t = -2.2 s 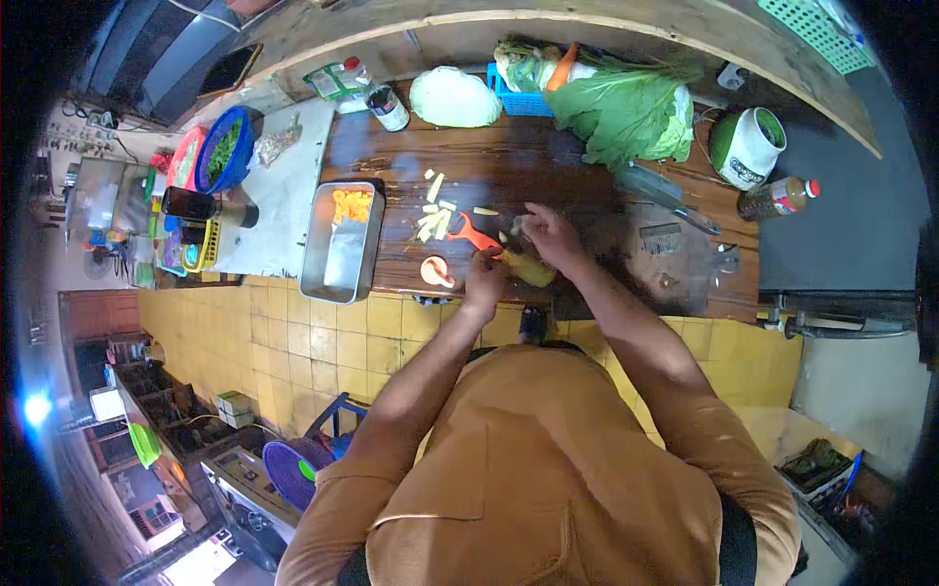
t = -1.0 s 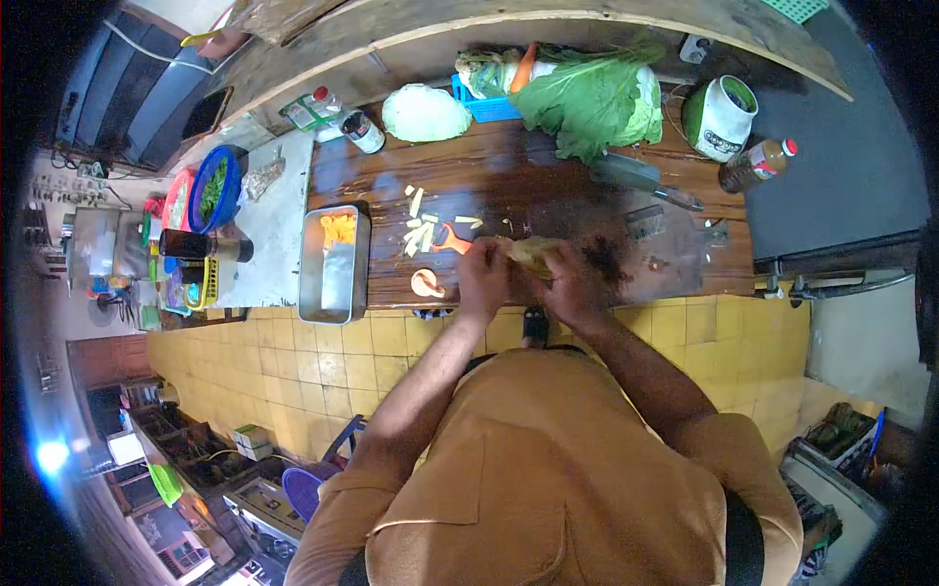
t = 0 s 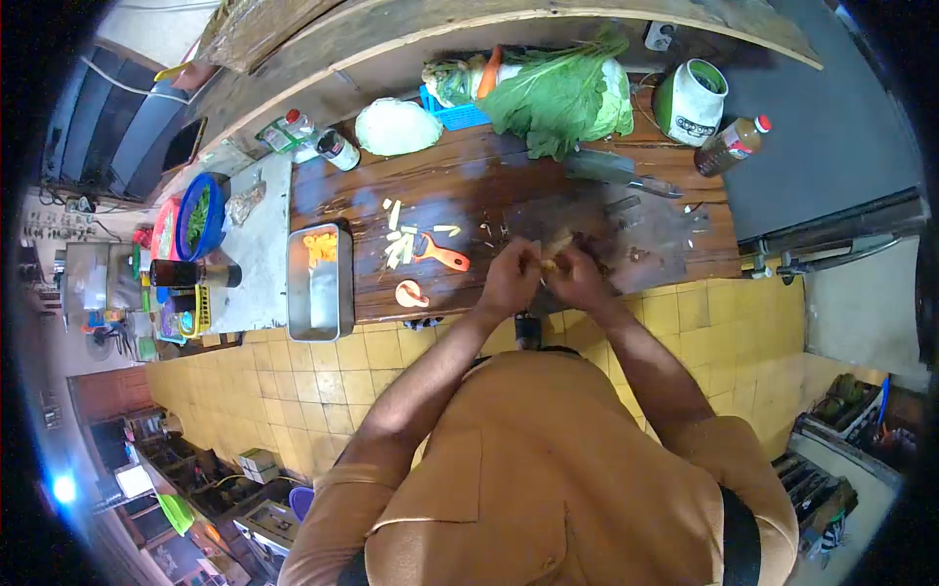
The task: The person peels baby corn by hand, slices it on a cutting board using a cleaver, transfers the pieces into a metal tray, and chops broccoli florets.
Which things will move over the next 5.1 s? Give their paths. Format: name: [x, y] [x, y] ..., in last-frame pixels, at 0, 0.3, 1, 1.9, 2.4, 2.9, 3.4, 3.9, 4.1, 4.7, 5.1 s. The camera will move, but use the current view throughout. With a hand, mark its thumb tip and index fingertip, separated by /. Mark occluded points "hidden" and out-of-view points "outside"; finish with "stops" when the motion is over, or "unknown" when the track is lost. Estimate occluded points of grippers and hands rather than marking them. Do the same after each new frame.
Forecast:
baby corn with thick green husk: hidden [538, 252] [521, 236] [308, 464] [314, 487] [300, 427] [294, 361] [289, 375] [305, 385] [319, 390] [304, 390]
left hand: [534, 259]/[533, 254] [523, 254]/[528, 249] [524, 268]/[513, 245] [318, 471]/[320, 459] [324, 479]/[317, 473] [306, 424]/[295, 415] [288, 373]/[280, 368] [289, 377]/[288, 367] [304, 387]/[303, 377] [323, 392]/[329, 383] [316, 394]/[314, 386]
right hand: [543, 275]/[544, 259] [541, 278]/[542, 265] [531, 237]/[528, 229] [316, 471]/[309, 464] [315, 493]/[314, 489] [295, 422]/[300, 413] [309, 317]/[312, 317] [302, 358]/[300, 359] [322, 374]/[318, 375] [339, 387]/[338, 383] [314, 402]/[316, 392]

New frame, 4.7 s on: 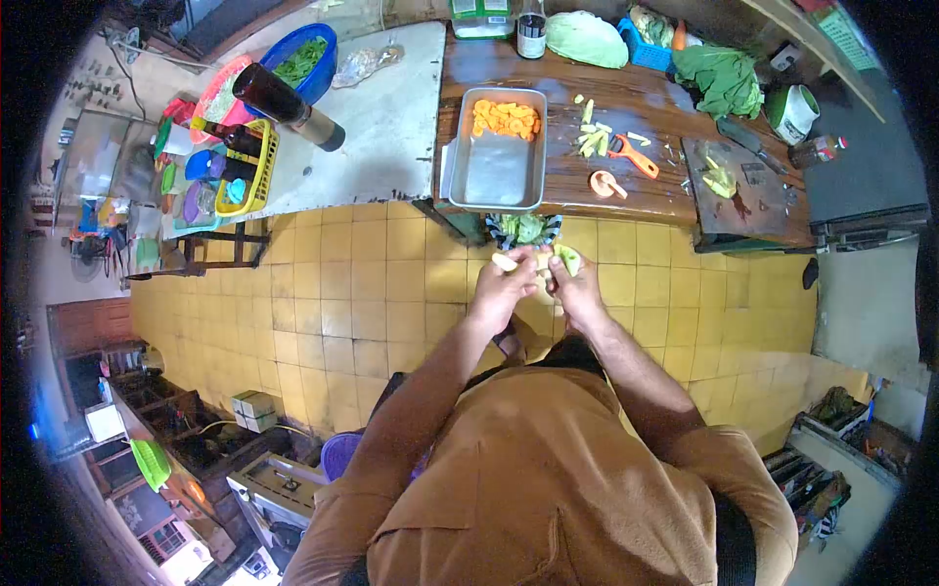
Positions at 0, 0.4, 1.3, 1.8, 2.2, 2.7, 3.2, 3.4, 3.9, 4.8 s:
clear yellowish plastic bag: [719, 179] [719, 179] [719, 179] [719, 179] [719, 179] [719, 179] [719, 179] [721, 170] [737, 156] [732, 150]
baby corn with thick green husk: [512, 264] [526, 249] [508, 262] [457, 280] [587, 190] [598, 128] hidden hidden hidden hidden
thin baby corn: hidden hidden hidden hidden hidden hidden [716, 160] [729, 153] [754, 147] [743, 131]
left hand: [528, 262]/[531, 255] [541, 256]/[537, 247] [514, 280]/[520, 272] [466, 286]/[471, 280] [596, 200]/[601, 195] [605, 137]/[597, 128] [601, 139]/[597, 127] [606, 135]/[601, 125] [656, 165]/[655, 155] [576, 261]/[573, 250]
right hand: [551, 259]/[544, 256] [552, 262]/[561, 247] [545, 289]/[542, 279] [536, 236]/[539, 241] [599, 214]/[596, 198] [633, 144]/[633, 140] [724, 174]/[725, 176] [733, 163]/[733, 161] [751, 151]/[744, 148] [753, 144]/[747, 132]

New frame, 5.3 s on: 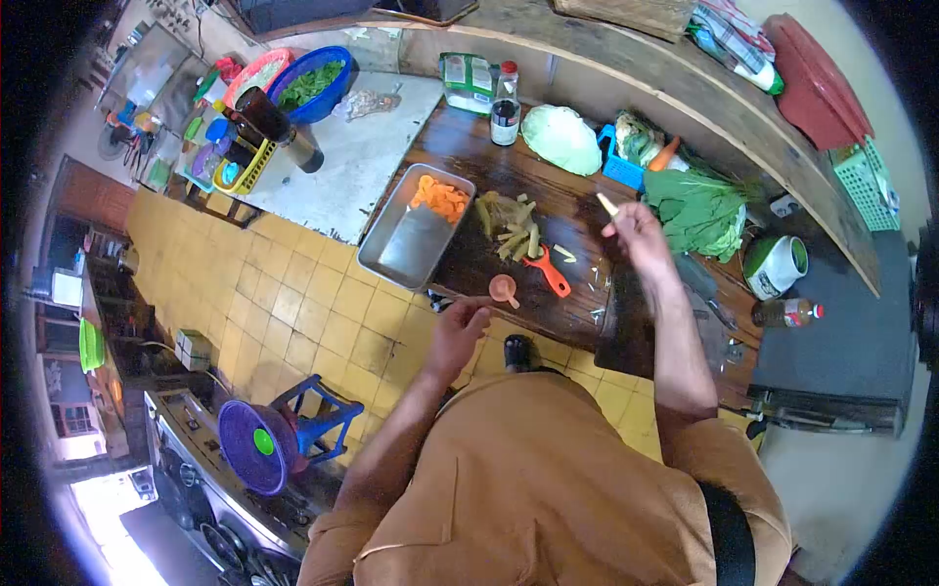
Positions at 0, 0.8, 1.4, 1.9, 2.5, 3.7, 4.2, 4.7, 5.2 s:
thin baby corn: [609, 205] [386, 320] [259, 408] [273, 410] [286, 374] [374, 372] [425, 305] hidden hidden
left hand: [488, 308]/[488, 303] [400, 336]/[389, 324] [259, 413]/[258, 407] [276, 415]/[267, 404] [284, 379]/[283, 370] [382, 373]/[383, 371] [426, 313]/[422, 307] [415, 314]/[415, 315] [490, 231]/[475, 211]
right hand: [617, 217]/[611, 215] [410, 335]/[399, 326] [264, 412]/[270, 411] [283, 413]/[267, 401] [311, 365]/[312, 357] [450, 337]/[447, 339] [534, 372]/[532, 375] [524, 298]/[523, 286] [552, 243]/[554, 241]

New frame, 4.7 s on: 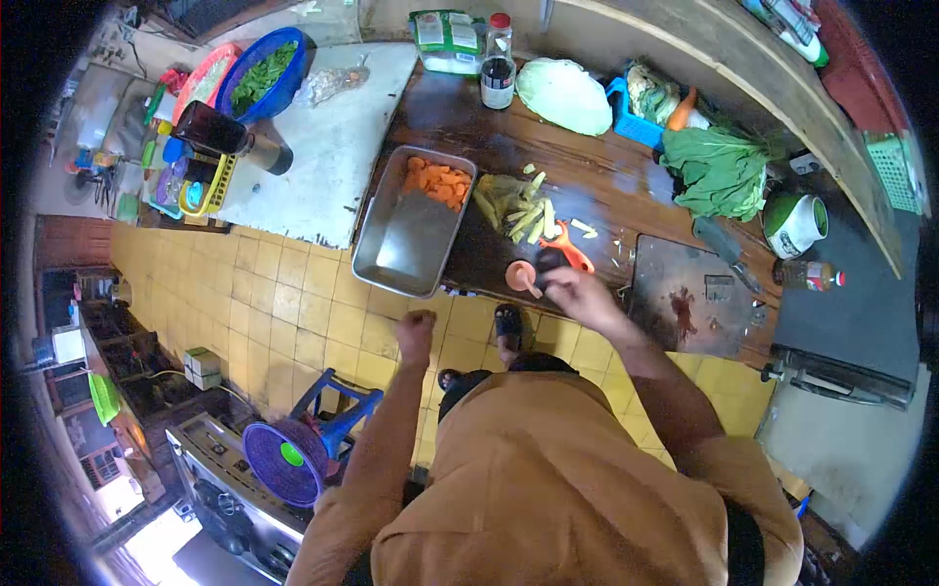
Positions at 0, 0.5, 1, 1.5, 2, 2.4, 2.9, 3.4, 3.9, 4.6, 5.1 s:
clear yellowish plastic bag: [497, 198] [494, 197] [509, 209] [446, 272] [298, 421] [267, 443] [203, 365] [168, 302] [130, 321] [108, 320] [96, 295]
short baby corn piece: hidden [573, 213] [652, 233] stops
left hand: [426, 312]/[426, 312] [500, 217]/[479, 195] [496, 222]/[491, 207] [421, 300]/[418, 287] [286, 455]/[268, 424] [253, 466]/[235, 442] [191, 408]/[187, 390] [166, 332]/[168, 321] [119, 336]/[122, 329] [99, 339]/[102, 336] [84, 306]/[88, 304]
right hand: [549, 293]/[547, 279] [571, 222]/[572, 218] [523, 213]/[521, 202] [467, 308]/[472, 305] [318, 457]/[317, 455] [263, 466]/[243, 450] [185, 378]/[185, 368] [142, 328]/[152, 322] [111, 325]/[112, 314] [97, 322]/[98, 316] [93, 296]/[91, 287]

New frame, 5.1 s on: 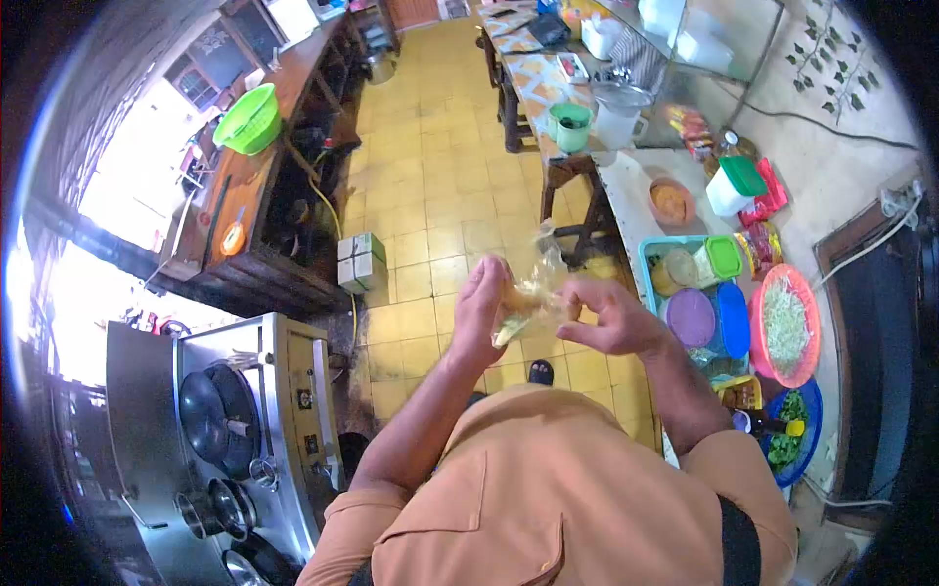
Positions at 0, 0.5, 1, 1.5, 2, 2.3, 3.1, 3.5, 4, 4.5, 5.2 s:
clear yellowish plastic bag: [533, 290] [640, 229] [666, 374] outside outside outside outside outside hidden hidden hidden
baby corn with pale green husk: [509, 331] [641, 239] [655, 377] outside outside outside outside outside outside outside outside
left hand: [494, 256]/[508, 276] [624, 224]/[624, 219] [653, 359]/[652, 352] [609, 581]/outside outside outside outside outside outside outside outside
right hand: [560, 338]/[577, 317] [632, 245]/[654, 253] [641, 380]/[654, 398] outside outside outside outside outside outside outside outside

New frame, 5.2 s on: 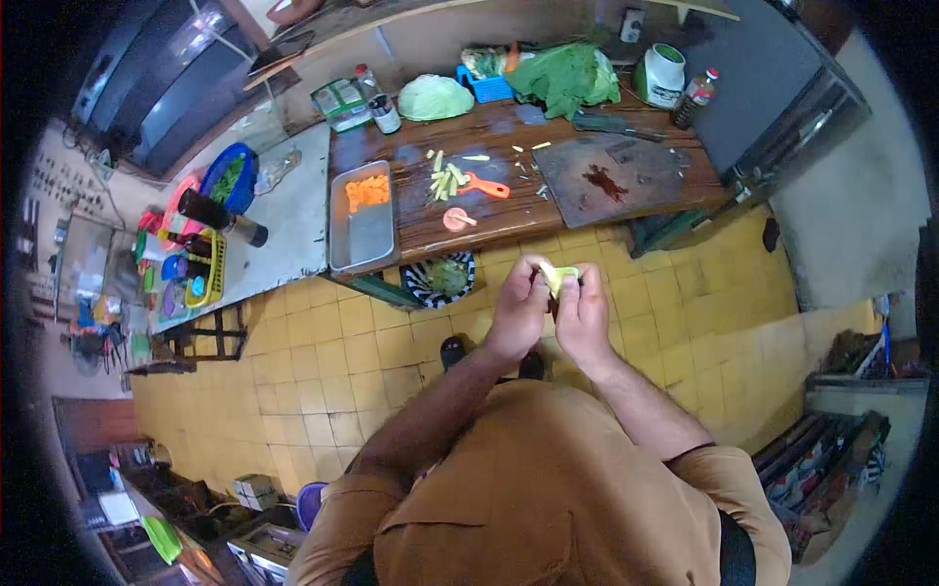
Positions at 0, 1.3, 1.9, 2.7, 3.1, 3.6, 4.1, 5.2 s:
baby corn with pale green husk: [553, 275] [408, 269] [415, 301] [388, 299] [391, 295] [385, 296] [396, 287] [431, 197]
left hand: [544, 272]/[554, 273] [421, 269]/[407, 259] [426, 305]/[417, 293] [398, 303]/[396, 298] [397, 296]/[396, 290] [392, 300]/[391, 295] [398, 283]/[406, 290] [428, 212]/[432, 211]
right hand: [566, 278]/[568, 278] [431, 263]/[430, 251] [434, 308]/[437, 305] [404, 307]/[404, 303] [406, 302]/[409, 299] [433, 278]/[430, 278] [409, 293]/[410, 293] [432, 205]/[432, 202]

